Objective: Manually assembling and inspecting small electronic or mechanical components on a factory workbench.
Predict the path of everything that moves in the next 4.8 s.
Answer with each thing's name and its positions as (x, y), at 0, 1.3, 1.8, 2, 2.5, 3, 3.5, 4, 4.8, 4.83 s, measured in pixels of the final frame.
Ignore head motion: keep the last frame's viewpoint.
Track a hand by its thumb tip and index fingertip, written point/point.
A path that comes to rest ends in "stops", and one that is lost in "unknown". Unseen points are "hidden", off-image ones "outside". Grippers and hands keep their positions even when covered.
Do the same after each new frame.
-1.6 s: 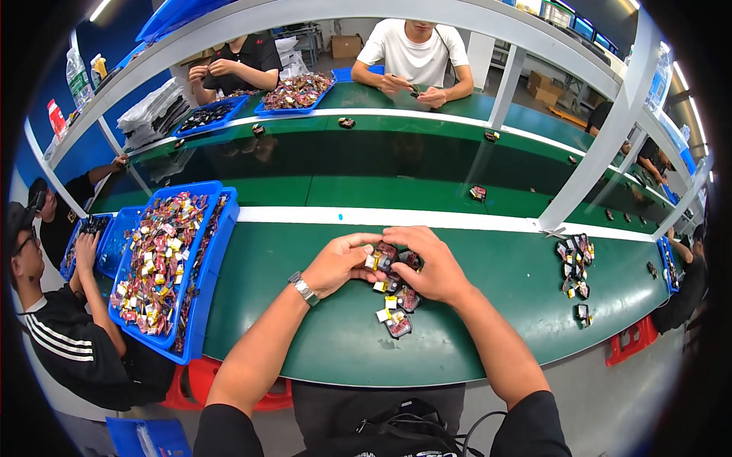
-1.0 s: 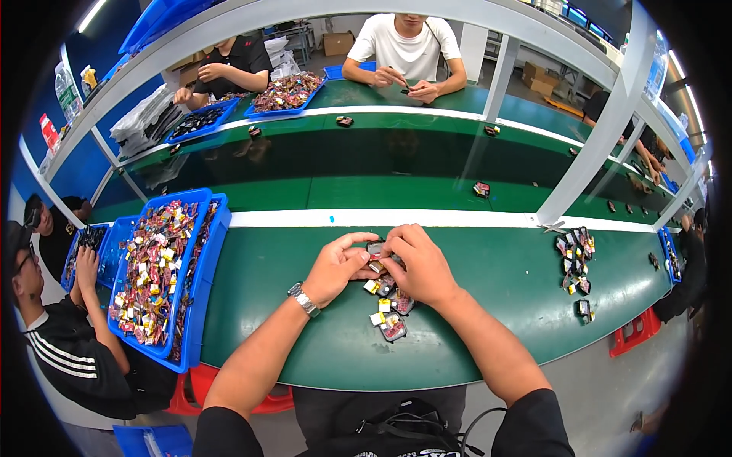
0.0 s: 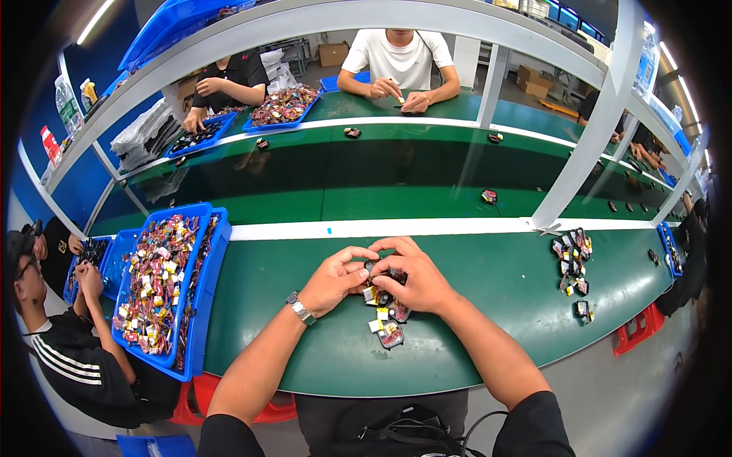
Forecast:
right hand: (380, 280)/(378, 276) (378, 279)/(371, 269) (378, 278)/(372, 268) (379, 277)/(372, 268) (376, 280)/(369, 267) (385, 266)/(380, 258) stops

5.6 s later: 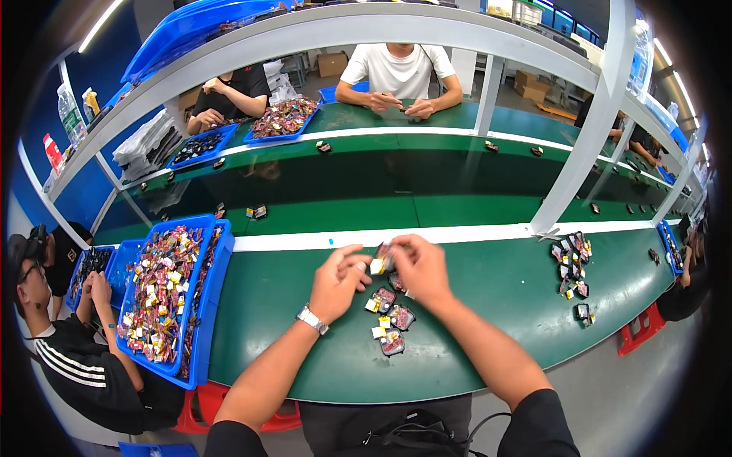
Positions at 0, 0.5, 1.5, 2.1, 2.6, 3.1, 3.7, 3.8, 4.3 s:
small black module with red circuit board: (385, 256) (456, 219) stops
small black module with red circuit board: (397, 281) (397, 281) (397, 281) (401, 292) (387, 271) (384, 268) (403, 266) (403, 269) (374, 288)
left hand: (360, 265)/(361, 251) (289, 407)/(295, 407) (303, 412)/(305, 411) (376, 272)/(380, 267) (365, 265)/(370, 261) (310, 423)/(315, 429) (313, 427)/(308, 431) (308, 427)/(304, 431) (371, 263)/(384, 257)
right hand: (396, 250)/(395, 247) (421, 247)/(422, 235) (421, 265)/(415, 251) (403, 274)/(397, 265) (402, 261)/(400, 256) (406, 260)/(403, 255) (419, 252)/(417, 248) (419, 255)/(417, 251) (390, 266)/(388, 258)

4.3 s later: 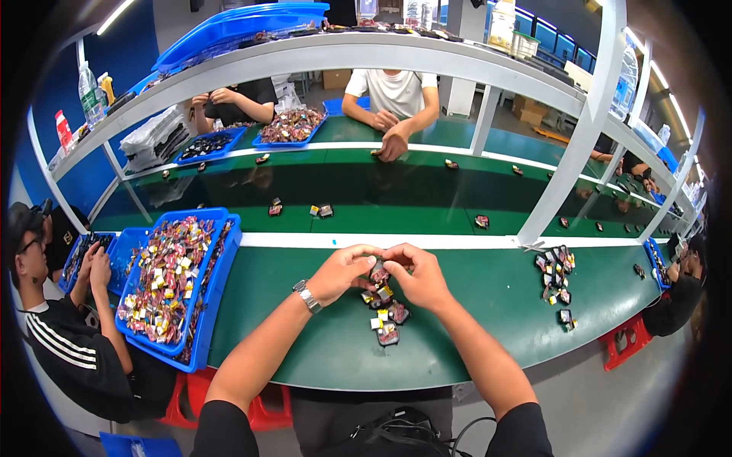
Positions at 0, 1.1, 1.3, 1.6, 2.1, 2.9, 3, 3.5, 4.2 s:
small black module with red circuit board: (379, 272) (370, 260) (371, 261) (373, 262) (375, 261) (373, 261) (372, 259) (374, 259) (363, 258)
left hand: (372, 259)/(383, 256) (371, 275)/(378, 259) (370, 274)/(377, 260) (369, 272)/(376, 261) (366, 270)/(374, 259) (369, 272)/(375, 262) (367, 272)/(373, 261) (365, 270)/(374, 260) (368, 264)/(375, 254)
right hand: (388, 264)/(387, 257) (378, 277)/(379, 272) (379, 279)/(379, 274) (379, 279)/(378, 273) (377, 278)/(374, 270) (379, 279)/(371, 269) (378, 277)/(370, 268) (379, 277)/(373, 269) (382, 269)/(380, 260)

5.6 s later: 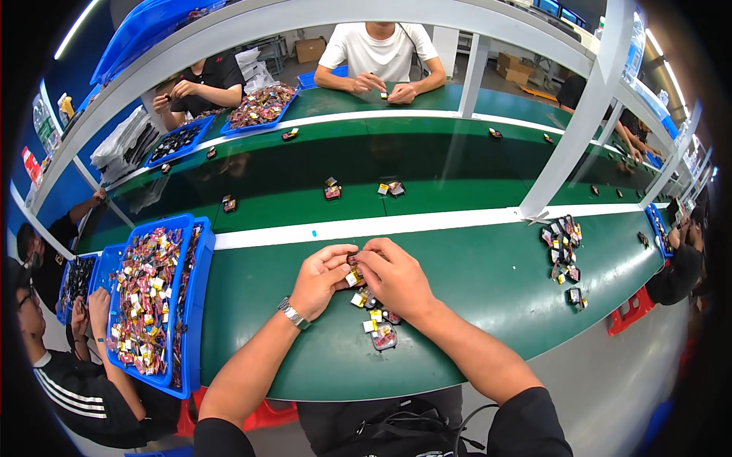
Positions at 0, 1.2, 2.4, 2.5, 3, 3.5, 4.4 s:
small black module with red circuit board: (356, 264) (442, 184) (459, 190) stops
small black module with red circuit board: (396, 189) (396, 189) (355, 270) (354, 267) (357, 266) stops
left hand: (348, 264)/(354, 248) (345, 242)/(356, 227) (355, 265)/(365, 251) (355, 265)/(363, 251) (355, 272)/(362, 253) (351, 270)/(360, 253) (351, 266)/(357, 256)
right hand: (365, 266)/(362, 260) (437, 191)/(441, 181) (373, 278)/(368, 267) (371, 276)/(368, 268) (368, 276)/(367, 271) (365, 274)/(363, 268) (362, 275)/(355, 266)

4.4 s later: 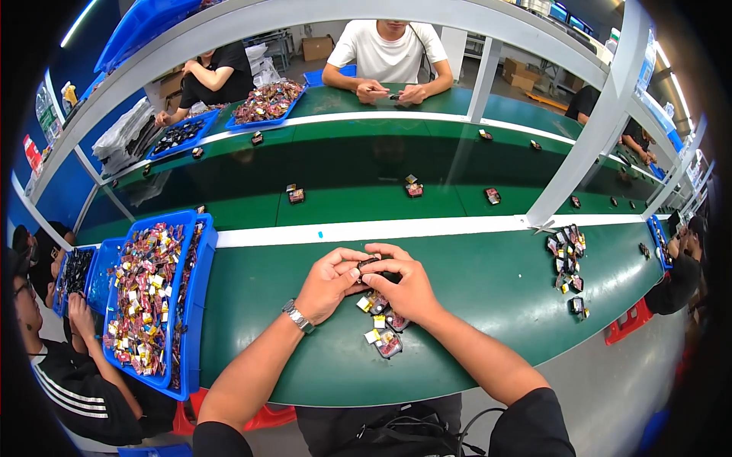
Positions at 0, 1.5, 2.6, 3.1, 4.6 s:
small black module with red circuit board: (369, 267) (363, 264) (365, 255) (459, 184) (467, 200)
small black module with red circuit board: (414, 189) (414, 189) (414, 189) (414, 189) (359, 266)
left hand: (359, 269)/(365, 259) (360, 258)/(366, 247) (352, 256)/(352, 237) (364, 267)/(370, 257) (361, 269)/(369, 253)
right hand: (369, 279)/(363, 269) (374, 258)/(378, 253) (379, 242)/(379, 235) (453, 190)/(473, 179) (379, 282)/(374, 272)

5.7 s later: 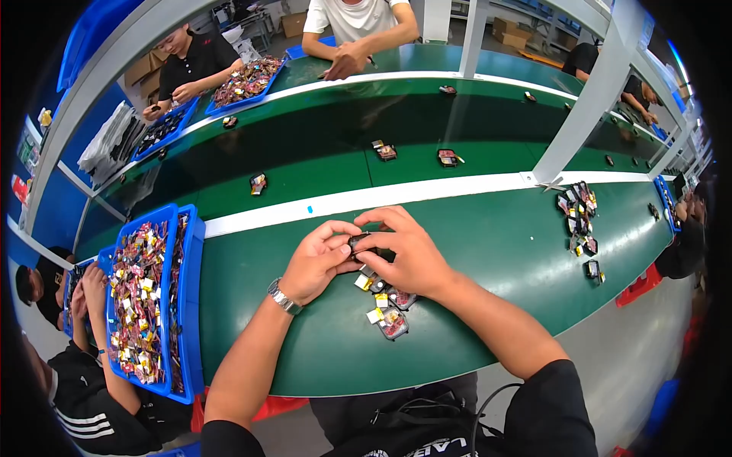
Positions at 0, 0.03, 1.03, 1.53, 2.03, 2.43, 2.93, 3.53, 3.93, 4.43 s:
small black module with red circuit board: (359, 243) (360, 243) (361, 243) (357, 240) (349, 241) (349, 242) (349, 234) (368, 167) stops
small black module with red circuit board: (387, 152) (387, 152) (387, 152) (387, 152) (387, 152) (387, 152) (387, 152) (387, 152) (455, 144) (371, 240)
left hand: (349, 245)/(355, 231) (349, 245)/(354, 231) (348, 245)/(355, 231) (351, 239)/(357, 223) (352, 239)/(360, 224) (352, 240)/(360, 226) (349, 235)/(355, 221) (341, 230)/(349, 210) (345, 229)/(356, 217) (355, 238)/(371, 228)
right hand: (366, 257)/(362, 251) (365, 257)/(362, 251) (370, 252)/(363, 245) (367, 248)/(358, 236) (370, 249)/(364, 240) (370, 245)/(365, 238) (358, 252)/(357, 235) (423, 149)/(442, 133) (448, 149)/(464, 137) (383, 254)/(365, 220)

